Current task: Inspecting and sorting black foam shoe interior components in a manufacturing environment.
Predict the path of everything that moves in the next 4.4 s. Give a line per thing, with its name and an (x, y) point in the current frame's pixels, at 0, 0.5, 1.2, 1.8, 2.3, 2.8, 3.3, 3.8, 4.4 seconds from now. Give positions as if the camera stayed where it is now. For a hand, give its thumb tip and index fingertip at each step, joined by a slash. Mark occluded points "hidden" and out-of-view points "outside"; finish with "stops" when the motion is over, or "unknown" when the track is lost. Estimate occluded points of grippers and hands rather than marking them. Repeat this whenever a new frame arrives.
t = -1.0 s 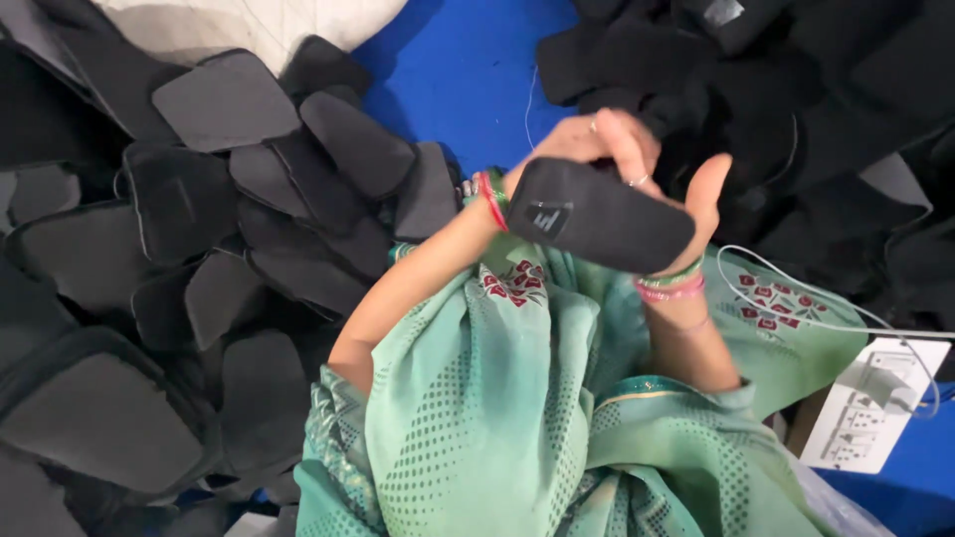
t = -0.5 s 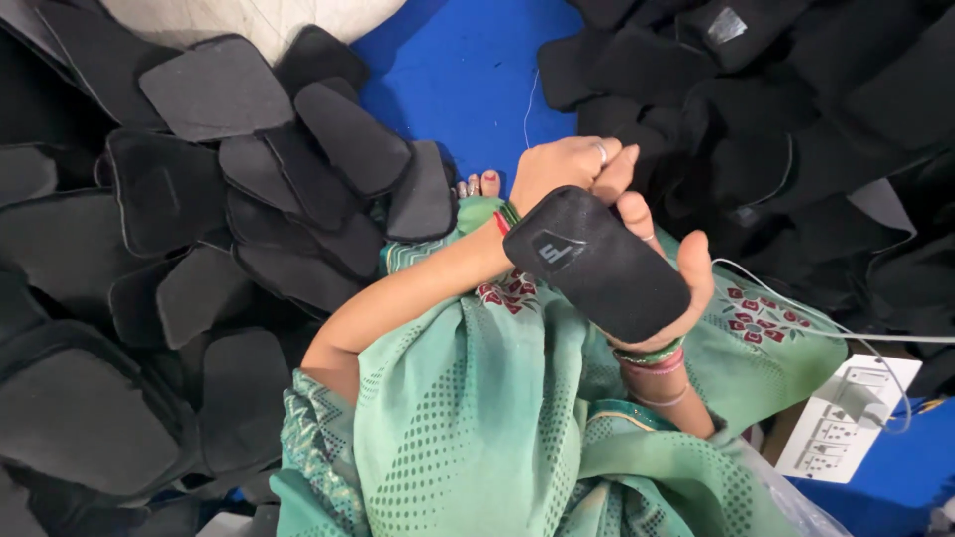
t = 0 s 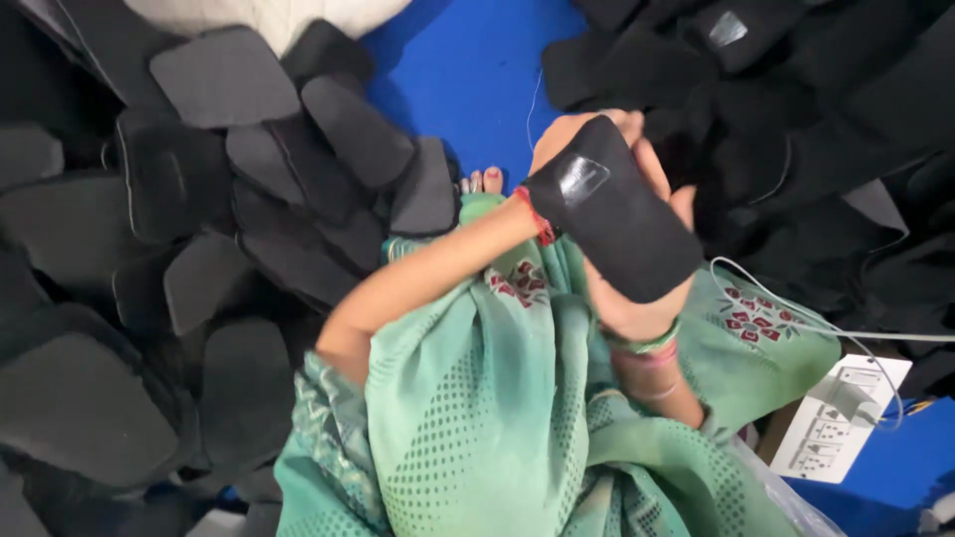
black foam shoe tongue with logo: (615, 209) (650, 200) (623, 203) (561, 180) (617, 159) stops
black and gray foam shoe tongue: (424, 188) (424, 188) (424, 188) (424, 188) (468, 139) (497, 107) (497, 104) (499, 108) (510, 127)
left hand: (640, 128)/(625, 137) (635, 146)/(610, 166) (579, 130)/(584, 137) (512, 118)/(512, 118) (478, 114)/(487, 96) (466, 129)/(472, 108) (465, 133)/(479, 102) (480, 81)/(481, 62) (492, 131)/(491, 95)
right hand: (681, 213)/(644, 159) (673, 217)/(614, 287) (604, 224)/(588, 194) (580, 152)/(587, 128) (662, 106)/(678, 94) (505, 141)/(507, 124) (497, 123)/(503, 90) (507, 117)/(512, 93) (503, 114)/(513, 104)

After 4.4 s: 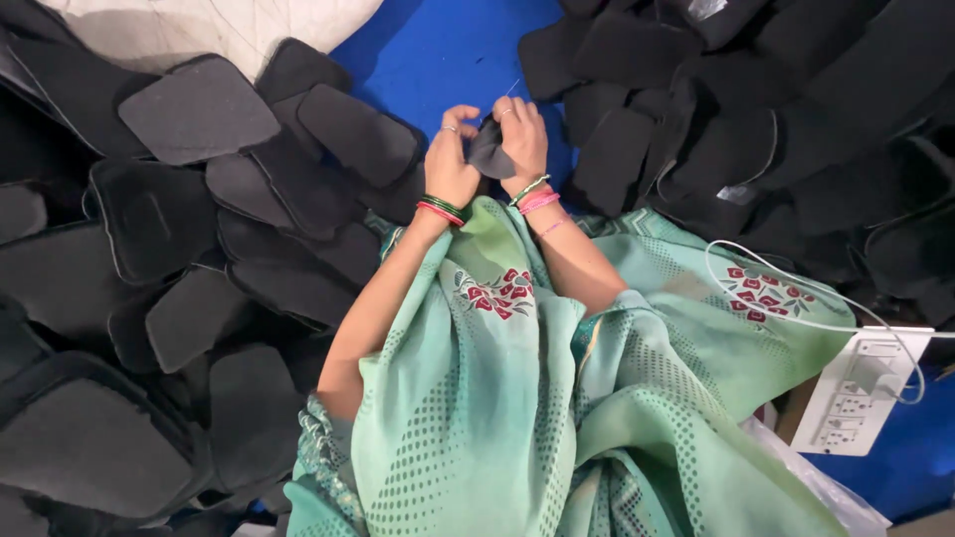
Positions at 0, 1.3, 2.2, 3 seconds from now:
black and gray foam shoe tongue: (488, 148) (574, 226) (555, 270) (544, 142)
left hand: (479, 144)/(474, 109) (564, 126)/(595, 138) (597, 146)/(564, 169) (566, 86)/(558, 51)
right hand: (489, 126)/(498, 115) (718, 146)/(583, 109) (648, 218)/(559, 185) (611, 212)/(582, 143)

